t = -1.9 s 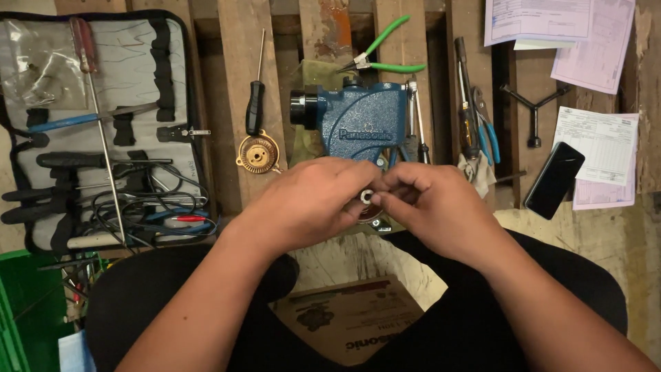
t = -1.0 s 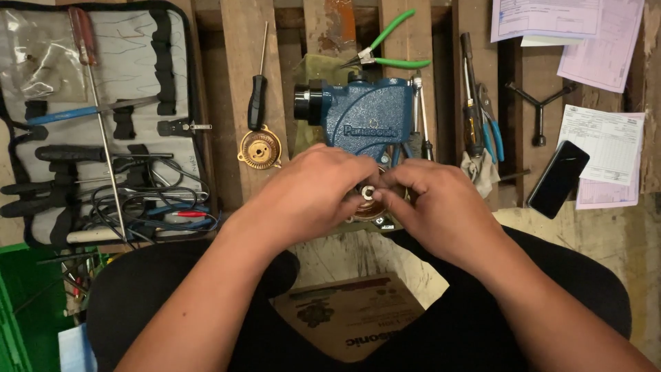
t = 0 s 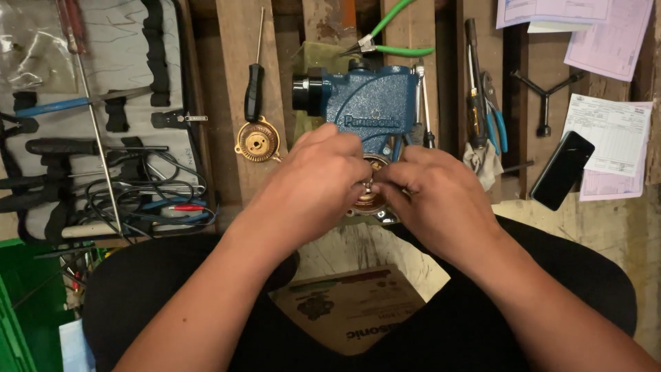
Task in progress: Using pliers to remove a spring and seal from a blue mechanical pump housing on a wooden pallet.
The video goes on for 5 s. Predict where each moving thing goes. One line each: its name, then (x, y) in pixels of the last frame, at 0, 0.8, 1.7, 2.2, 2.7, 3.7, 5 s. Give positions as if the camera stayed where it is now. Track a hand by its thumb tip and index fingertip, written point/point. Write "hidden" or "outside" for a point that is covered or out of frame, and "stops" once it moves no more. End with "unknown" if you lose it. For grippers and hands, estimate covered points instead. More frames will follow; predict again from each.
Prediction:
green-handled circlip pliers: (376, 40) (376, 40) (376, 40) (376, 40) (376, 40) (378, 35) (492, 208)
left hand: (360, 184)/(352, 193) (353, 176)/(347, 191) (324, 139)/(328, 128) (344, 113)/(338, 99) (374, 109)/(361, 132) (382, 99)/(366, 102) (369, 177)/(379, 158)
right hand: (380, 187)/(383, 185) (379, 190)/(379, 178) (437, 148)/(454, 148) (446, 132)/(464, 129) (525, 103)/(534, 95) (391, 55)/(387, 45) (479, 205)/(464, 219)

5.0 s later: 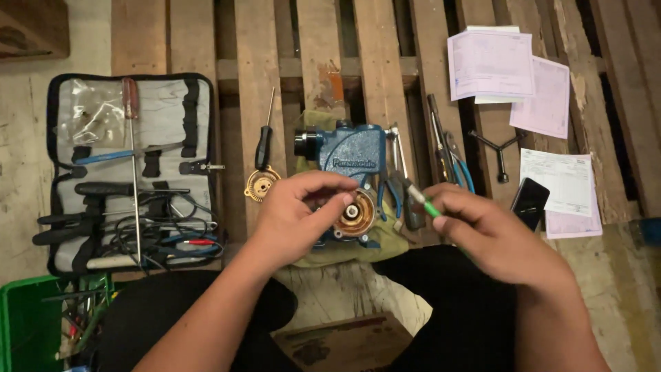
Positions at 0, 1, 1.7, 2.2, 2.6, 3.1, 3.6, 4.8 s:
green-handled circlip pliers: (423, 202) (405, 204) (404, 207) (403, 211) (403, 210) (404, 217) (402, 218) (399, 228)
tiny metal circlip: hidden hidden hidden hidden (358, 222) (361, 237) (363, 243) (361, 251)
left hand: (349, 197)/(357, 184) (349, 206)/(353, 200) (352, 213)/(346, 196) (348, 211)/(356, 214) (352, 218)/(345, 203) (355, 232)/(345, 216) (358, 237)/(346, 220) (358, 252)/(353, 226)
right hand: (435, 220)/(426, 233) (419, 242)/(426, 246) (420, 249)/(422, 253) (421, 254)/(443, 260) (417, 256)/(436, 256) (415, 263)/(438, 266) (414, 266)/(427, 265) (414, 273)/(433, 275)

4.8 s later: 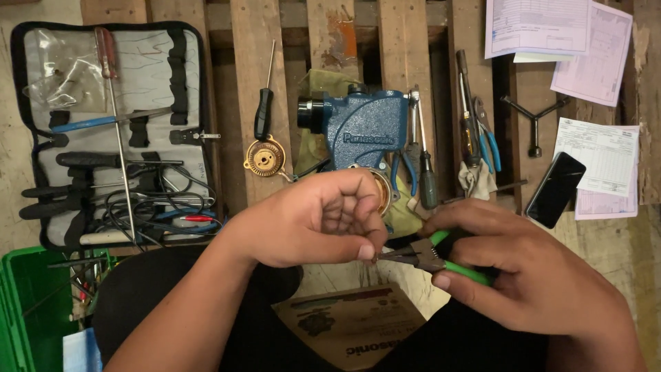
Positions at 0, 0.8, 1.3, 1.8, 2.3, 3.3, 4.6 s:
green-handled circlip pliers: (435, 255) (430, 243) (431, 242) (439, 231) (438, 226) (418, 216) (433, 198)
tiny metal circlip: (375, 256) (371, 236) (372, 233) hidden hidden hidden hidden
left hand: (371, 256)/(366, 224) (367, 234)/(351, 208) (368, 231)/(357, 204) (381, 226)/(378, 215) (383, 218)/(382, 212) (370, 192)/(378, 187) (374, 177)/(381, 174)
right hand: (438, 281)/(459, 281) (431, 266)/(448, 267) (431, 269)/(454, 272) (439, 258)/(460, 260) (433, 253)/(450, 250) (431, 275)/(435, 240) (469, 277)/(472, 240)

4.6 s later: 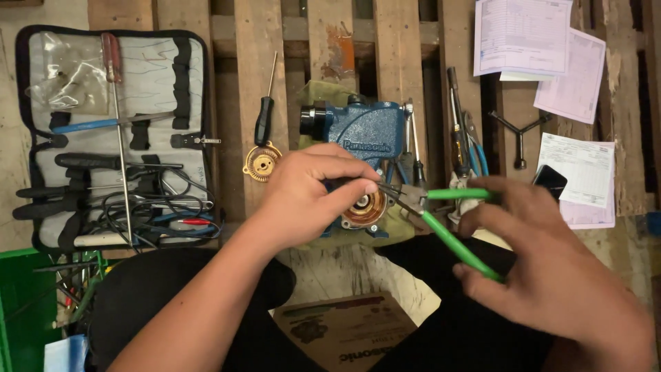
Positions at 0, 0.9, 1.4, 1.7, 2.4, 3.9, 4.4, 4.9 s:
green-handled circlip pliers: (426, 204) (432, 192) (468, 221) (485, 214) (466, 224) (464, 217) stops
left hand: (372, 181)/(379, 179) (370, 179)/(377, 169) (402, 221)/(410, 212) (409, 230)/(400, 220) (396, 223)/(406, 218) (398, 232)/(403, 224) (400, 231)/(404, 221) (401, 227)/(405, 217)
right hand: (460, 278)/(462, 243) (550, 205)/(579, 171) (531, 293)/outside (594, 271)/(658, 161) (559, 283)/(583, 181) (563, 256)/(570, 132) (562, 258)/(575, 130) (543, 272)/(572, 145)

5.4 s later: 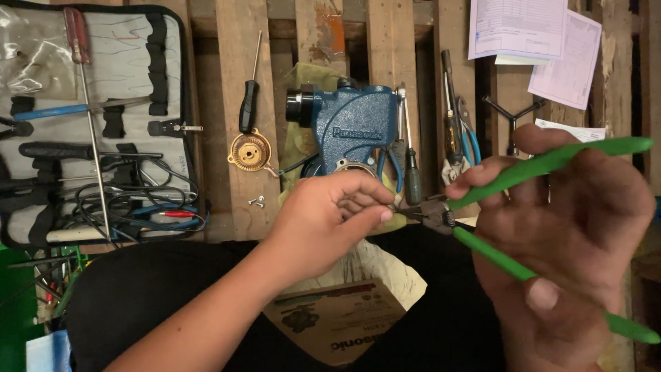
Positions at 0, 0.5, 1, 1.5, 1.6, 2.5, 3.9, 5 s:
green-handled circlip pliers: (454, 219) (465, 226) (474, 212) (470, 209) (469, 209) (470, 209) (467, 212) (450, 223)
right hand: (533, 294)/(592, 163) (558, 315)/(569, 152) (593, 276)/(635, 147) (583, 267)/(633, 126) (582, 268)/(630, 128) (585, 266)/(630, 128) (578, 267)/(623, 130) (537, 300)/(605, 158)

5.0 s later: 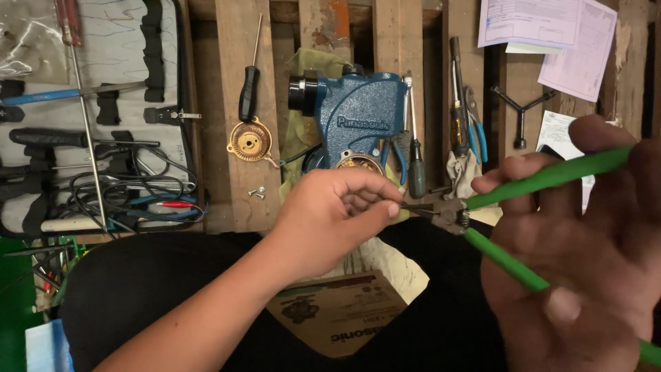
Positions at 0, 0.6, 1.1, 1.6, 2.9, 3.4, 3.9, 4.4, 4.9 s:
green-handled circlip pliers: (468, 219) (468, 218) (467, 219) (424, 194) (387, 182) (375, 187) (374, 186) (380, 183) (384, 182)
tiny metal circlip: (401, 206) (401, 206) (402, 203) (380, 192) hidden hidden hidden hidden hidden
left hand: (397, 210)/(404, 204) (398, 209)/(404, 203) (396, 207)/(405, 202) (330, 162)/(340, 161) (347, 183)/(344, 179) (348, 182)/(347, 184) (333, 178)/(343, 189) (352, 183)/(355, 193) (341, 186)/(354, 188)
right hand: (562, 302)/(643, 151) (543, 301)/(644, 146) (540, 287)/(629, 182) (467, 237)/(517, 143) (417, 204)/(435, 138) (391, 211)/(399, 160) (400, 210)/(403, 162) (405, 211)/(410, 165) (406, 214)/(406, 173)

